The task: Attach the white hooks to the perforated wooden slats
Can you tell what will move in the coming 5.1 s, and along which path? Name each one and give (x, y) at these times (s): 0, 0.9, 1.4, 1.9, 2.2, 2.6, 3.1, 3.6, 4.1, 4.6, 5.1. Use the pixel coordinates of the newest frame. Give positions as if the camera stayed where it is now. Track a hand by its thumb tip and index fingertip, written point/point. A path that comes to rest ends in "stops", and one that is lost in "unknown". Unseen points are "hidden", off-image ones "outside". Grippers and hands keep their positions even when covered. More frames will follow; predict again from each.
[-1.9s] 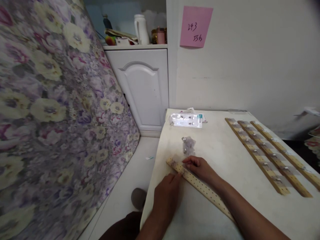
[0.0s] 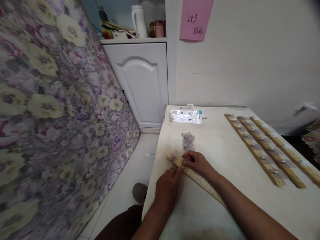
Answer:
perforated wooden slat: (198, 179) (198, 179) (205, 186) (198, 183) (198, 184) (203, 189) stops
translucent adhesive hook: (182, 163) (177, 156) stops
translucent adhesive hook: hidden hidden hidden hidden hidden hidden (193, 149) (205, 145) (203, 150) (187, 161) (186, 165)
left hand: (178, 175)/(182, 170) (174, 175)/(179, 171) (172, 172)/(176, 170) (171, 172)/(176, 171) (173, 171)/(177, 172) (173, 171)/(176, 171) (173, 171)/(177, 172) (174, 171)/(177, 172) (175, 172)/(178, 172) (175, 175)/(178, 174) (180, 174)/(181, 173)
right hand: (184, 163)/(183, 158) (206, 178)/(205, 172) (223, 203)/(221, 199) (209, 198)/(210, 194) (205, 192)/(205, 183) (193, 154)/(195, 148) (195, 151)/(195, 151) (212, 145)/(210, 145) (211, 147)/(210, 148) (188, 159)/(188, 159) (188, 163)/(188, 160)

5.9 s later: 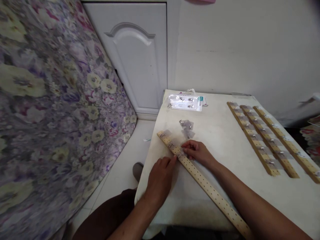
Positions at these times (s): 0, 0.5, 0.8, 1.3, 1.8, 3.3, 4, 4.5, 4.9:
perforated wooden slat: (196, 175) (196, 175) (196, 175) (196, 175) (196, 175) (196, 175) (191, 170) (187, 165) (187, 165)
translucent adhesive hook: (180, 153) (180, 153) (180, 153) (180, 153) (180, 154) (176, 143) stops
left hand: (170, 168)/(176, 157) (169, 168)/(177, 157) (170, 169)/(177, 157) (170, 169)/(177, 158) (170, 169)/(177, 158) (169, 166)/(174, 157) (168, 166)/(173, 159) (169, 162)/(173, 160) (169, 161)/(174, 160)
right hand: (183, 150)/(183, 148) (183, 150)/(183, 148) (183, 150)/(183, 149) (181, 153)/(182, 148) (180, 153)/(183, 148) (210, 199)/(209, 188) (197, 185)/(198, 179) (196, 139)/(195, 137) (194, 136)/(195, 136)

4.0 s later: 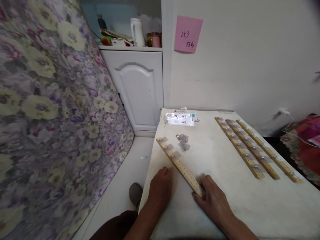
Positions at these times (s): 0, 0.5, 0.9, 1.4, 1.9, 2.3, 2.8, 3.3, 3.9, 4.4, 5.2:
translucent adhesive hook: hidden hidden (188, 147) (196, 142) (183, 163) (182, 165) stops
left hand: (170, 177)/(174, 171) (170, 173)/(173, 171) (170, 172)/(174, 171) (171, 171)/(175, 168) (174, 174)/(177, 176) (177, 174)/(179, 174) (177, 172)/(179, 172) (175, 175)/(178, 171) (177, 174)/(179, 171) (177, 174)/(179, 172) (177, 169)/(177, 177)
right hand: (197, 193)/(197, 188) (192, 151)/(192, 149) (190, 148)/(191, 148) (200, 141)/(201, 142) (185, 159)/(187, 161) (185, 164)/(185, 162) (185, 162)/(184, 161) (185, 162)/(184, 162) (185, 163)/(185, 162) (184, 162)/(184, 162) (182, 165)/(184, 162)

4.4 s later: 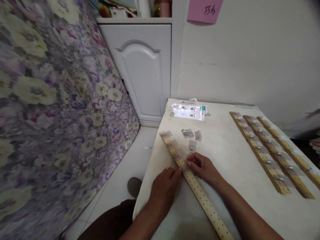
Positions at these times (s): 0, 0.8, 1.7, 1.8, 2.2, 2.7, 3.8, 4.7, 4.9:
translucent adhesive hook: (193, 145) (193, 145) (193, 144) (192, 145) (195, 148) (203, 185) (198, 182) stops
left hand: (179, 176)/(181, 173) (179, 171)/(179, 178) (172, 176)/(176, 176) (173, 175)/(176, 176) (172, 174)/(177, 174) (180, 197)/(184, 191) (188, 195)/(191, 188) (190, 194)/(192, 192) (189, 196)/(193, 189)
right hand: (188, 163)/(189, 162) (186, 166)/(188, 162) (194, 147)/(193, 140) (195, 147)/(193, 140) (200, 148)/(202, 149) (208, 182)/(206, 174) (203, 181)/(201, 175) stops

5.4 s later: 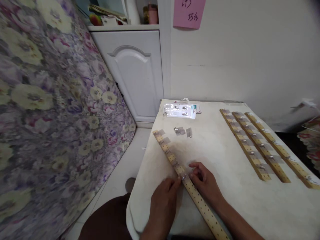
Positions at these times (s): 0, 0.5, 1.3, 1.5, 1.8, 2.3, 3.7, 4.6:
perforated wooden slat: (186, 179) (186, 179) (186, 179) (186, 179) (186, 179) (186, 179) (192, 187) (197, 196)
translucent adhesive hook: (189, 133) (189, 133) (189, 133) (189, 133) (189, 133) (189, 133) (210, 160) (209, 208)
left hand: (179, 187)/(182, 182) (178, 181)/(180, 191) (179, 185)/(181, 186) (179, 185)/(181, 187) (179, 184)/(181, 186) (176, 188)/(181, 181) (181, 197)/(186, 189) (212, 220)/(210, 216)
right hand: (191, 174)/(190, 168) (191, 174)/(189, 168) (190, 175)/(189, 168) (190, 175)/(189, 168) (190, 175)/(188, 169) (190, 174)/(188, 168) (218, 165)/(222, 172) (220, 210)/(217, 205)

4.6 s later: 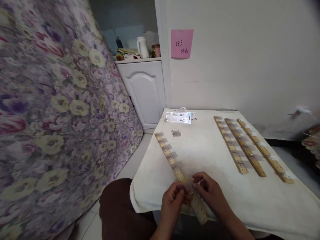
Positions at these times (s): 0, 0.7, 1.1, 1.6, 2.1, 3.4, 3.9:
translucent adhesive hook: (190, 188) (185, 176) stops
left hand: (186, 190)/(188, 189) (178, 183)/(179, 184) (179, 182)/(182, 182) (178, 184)/(181, 180) (177, 188)/(182, 178) (178, 187)/(182, 181) (175, 189)/(181, 180)
right hand: (194, 185)/(194, 183) (186, 174)/(187, 175) (187, 172)/(187, 173) (187, 172)/(187, 173) (187, 173)/(187, 174) (187, 173)/(188, 173) (192, 170)/(191, 171)

